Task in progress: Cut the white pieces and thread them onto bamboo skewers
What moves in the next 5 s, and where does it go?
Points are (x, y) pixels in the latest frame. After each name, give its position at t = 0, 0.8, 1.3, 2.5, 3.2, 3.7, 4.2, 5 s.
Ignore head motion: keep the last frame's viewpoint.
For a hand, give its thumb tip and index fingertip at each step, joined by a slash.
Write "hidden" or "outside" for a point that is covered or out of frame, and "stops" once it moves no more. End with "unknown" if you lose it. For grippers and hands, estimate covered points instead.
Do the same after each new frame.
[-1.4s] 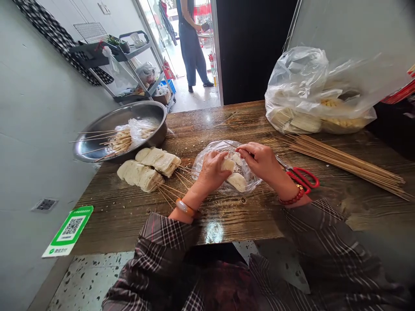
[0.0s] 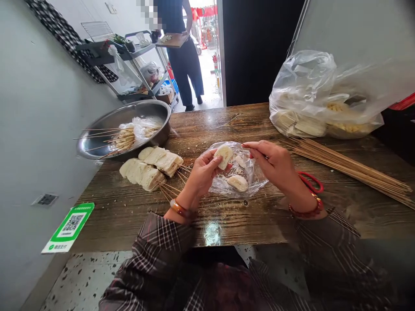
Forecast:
white bun slice: (224, 156) (216, 154) (217, 155) (216, 159) (214, 160) (220, 163) (221, 162) (241, 148)
bamboo skewer: (265, 156) (232, 165) (231, 166) (232, 169) (234, 171) (237, 169) (230, 170) (249, 159)
left hand: (224, 156)/(226, 151) (216, 152)/(216, 146) (217, 154)/(218, 148) (216, 157)/(219, 149) (216, 160)/(218, 150) (220, 160)/(225, 155) (218, 158)/(226, 155) (215, 165)/(216, 157)
right hand: (249, 149)/(241, 148) (239, 172)/(227, 166) (238, 173)/(224, 167) (235, 175)/(227, 171) (236, 175)/(230, 173) (235, 173)/(234, 178) (233, 174)/(230, 176) (248, 159)/(244, 160)

